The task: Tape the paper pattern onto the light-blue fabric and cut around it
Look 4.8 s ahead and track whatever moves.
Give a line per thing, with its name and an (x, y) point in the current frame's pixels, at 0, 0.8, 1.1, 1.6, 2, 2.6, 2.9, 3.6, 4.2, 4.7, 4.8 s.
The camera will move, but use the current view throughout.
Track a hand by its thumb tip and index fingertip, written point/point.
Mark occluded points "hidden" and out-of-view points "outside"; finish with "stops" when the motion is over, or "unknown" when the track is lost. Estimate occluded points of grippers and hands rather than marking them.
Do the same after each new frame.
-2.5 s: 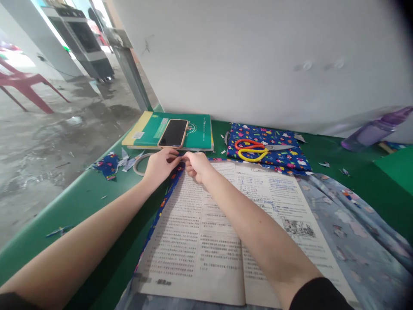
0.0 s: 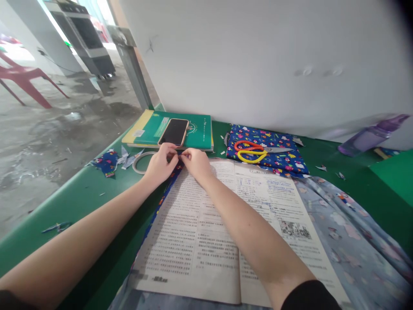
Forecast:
left hand: (177, 156)/(177, 148) (180, 158)/(182, 154) (180, 157)/(181, 156) (179, 157)/(181, 157) (178, 157)/(180, 157) (174, 155)/(177, 151) (177, 155)/(177, 151) (177, 155)/(177, 152) (180, 157)/(180, 158) stops

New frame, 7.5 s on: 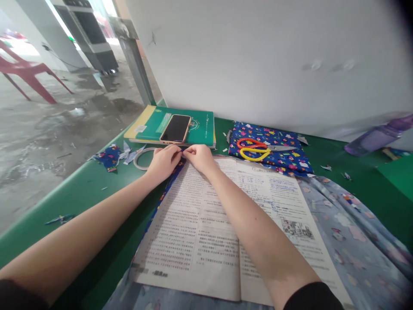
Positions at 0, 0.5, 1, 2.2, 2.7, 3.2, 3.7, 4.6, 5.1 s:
light-blue patterned fabric: (343, 241) (344, 242) (343, 242) (342, 240) (343, 241) (344, 241) (343, 240) (348, 247) (352, 249)
right hand: (184, 153)/(183, 155) (185, 154)/(184, 157) (185, 155)/(184, 157) (185, 155)/(184, 157) (185, 156)/(185, 157) (187, 154)/(187, 156) (187, 153)/(186, 154) (234, 137)/(231, 137) (215, 141)/(212, 138)

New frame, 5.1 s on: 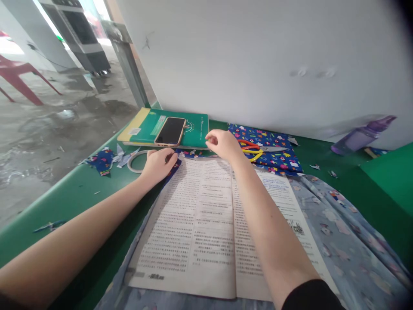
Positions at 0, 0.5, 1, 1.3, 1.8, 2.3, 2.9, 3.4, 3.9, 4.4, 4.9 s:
white tape roll: (140, 162) (140, 162) (140, 162) (140, 162) (140, 162) (140, 162) (140, 162) (140, 162) (140, 162) (145, 162) (150, 168)
light-blue patterned fabric: (336, 241) (338, 245) (337, 249) (339, 248) (336, 247) (336, 246) (337, 247) outside stops
left hand: (177, 154)/(173, 162) (179, 156)/(175, 163) (177, 153)/(178, 152) (176, 165)/(175, 153) (193, 173)/(183, 155) (194, 177)/(185, 158) (195, 175)/(189, 156) (195, 175)/(189, 156) (186, 174)/(189, 161) (153, 174)/(149, 168) (156, 177)/(155, 178)
right hand: (209, 143)/(206, 141) (196, 164)/(192, 162) (197, 165)/(192, 162) (197, 165)/(192, 164) (197, 166)/(193, 164) (197, 166)/(192, 164) (198, 165)/(193, 165) (202, 174)/(198, 171) (230, 200)/(226, 197) (236, 199)/(230, 195) (234, 205)/(227, 202)

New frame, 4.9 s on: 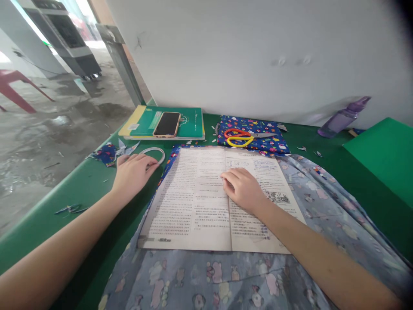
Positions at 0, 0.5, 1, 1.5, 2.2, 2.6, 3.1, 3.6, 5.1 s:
left hand: (157, 164)/(156, 166) (163, 164)/(163, 157) (185, 188)/(181, 166) (185, 188)/(180, 167) (191, 194)/(183, 170) (193, 192)/(184, 169) (192, 191)/(185, 167) (192, 194)/(186, 169) (196, 186)/(189, 166)
right hand: (227, 181)/(221, 180) (227, 180)/(220, 178) (232, 169)/(228, 159) (243, 165)/(243, 150) (244, 165)/(242, 155) (245, 165)/(243, 155) (245, 164)/(244, 154) (248, 166)/(245, 155) (249, 161)/(245, 151)

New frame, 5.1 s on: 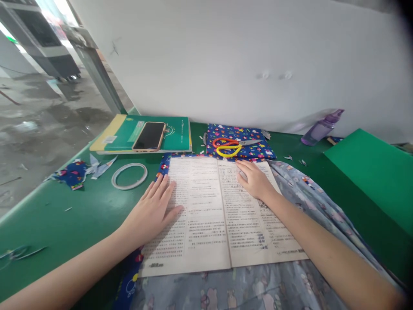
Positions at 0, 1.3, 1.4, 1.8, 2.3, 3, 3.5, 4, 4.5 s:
red and yellow scissors: (232, 146) (227, 148) (225, 148) (228, 141) (203, 176) (167, 177) (183, 179) (180, 183) (174, 190)
left hand: (181, 207)/(174, 183) (182, 237)/(185, 211) (182, 238)/(185, 210) (181, 238)/(185, 211) (169, 218)/(171, 207) (148, 205)/(151, 215) (155, 202)/(155, 214) (155, 208)/(156, 218) (152, 214)/(158, 205)
right hand: (238, 175)/(234, 164) (232, 148)/(223, 145) (231, 149)/(224, 148) (233, 143)/(226, 137) (196, 203)/(193, 203) (195, 192)/(196, 182) (208, 176)/(210, 188) (199, 187)/(200, 196) (202, 195)/(200, 205)

